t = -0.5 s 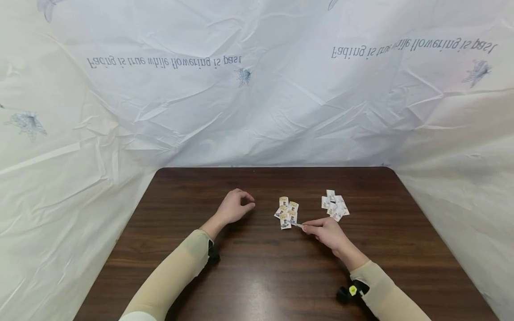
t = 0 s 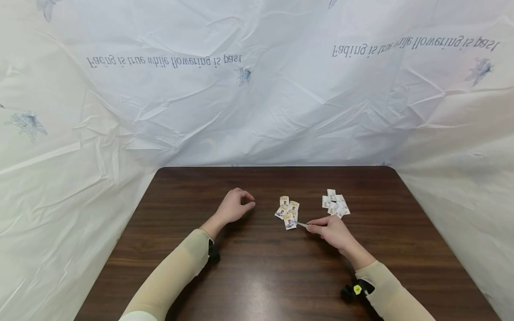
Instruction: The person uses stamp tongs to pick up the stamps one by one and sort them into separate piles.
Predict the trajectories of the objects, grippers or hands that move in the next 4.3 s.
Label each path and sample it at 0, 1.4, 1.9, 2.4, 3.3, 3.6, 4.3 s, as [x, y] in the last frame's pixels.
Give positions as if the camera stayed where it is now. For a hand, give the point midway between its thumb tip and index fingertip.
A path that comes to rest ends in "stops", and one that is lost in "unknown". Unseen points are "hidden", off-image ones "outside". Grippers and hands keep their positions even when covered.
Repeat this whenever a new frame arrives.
metal stamp tongs: [304, 225] [302, 228] [302, 227] [300, 227] [301, 219] [298, 215] [295, 210]
left hand: [256, 204] [256, 205] [255, 205] [254, 205] [250, 204] [248, 202] [241, 202]
right hand: [310, 229] [309, 232] [307, 230] [307, 229] [307, 222] [305, 218] [301, 214]

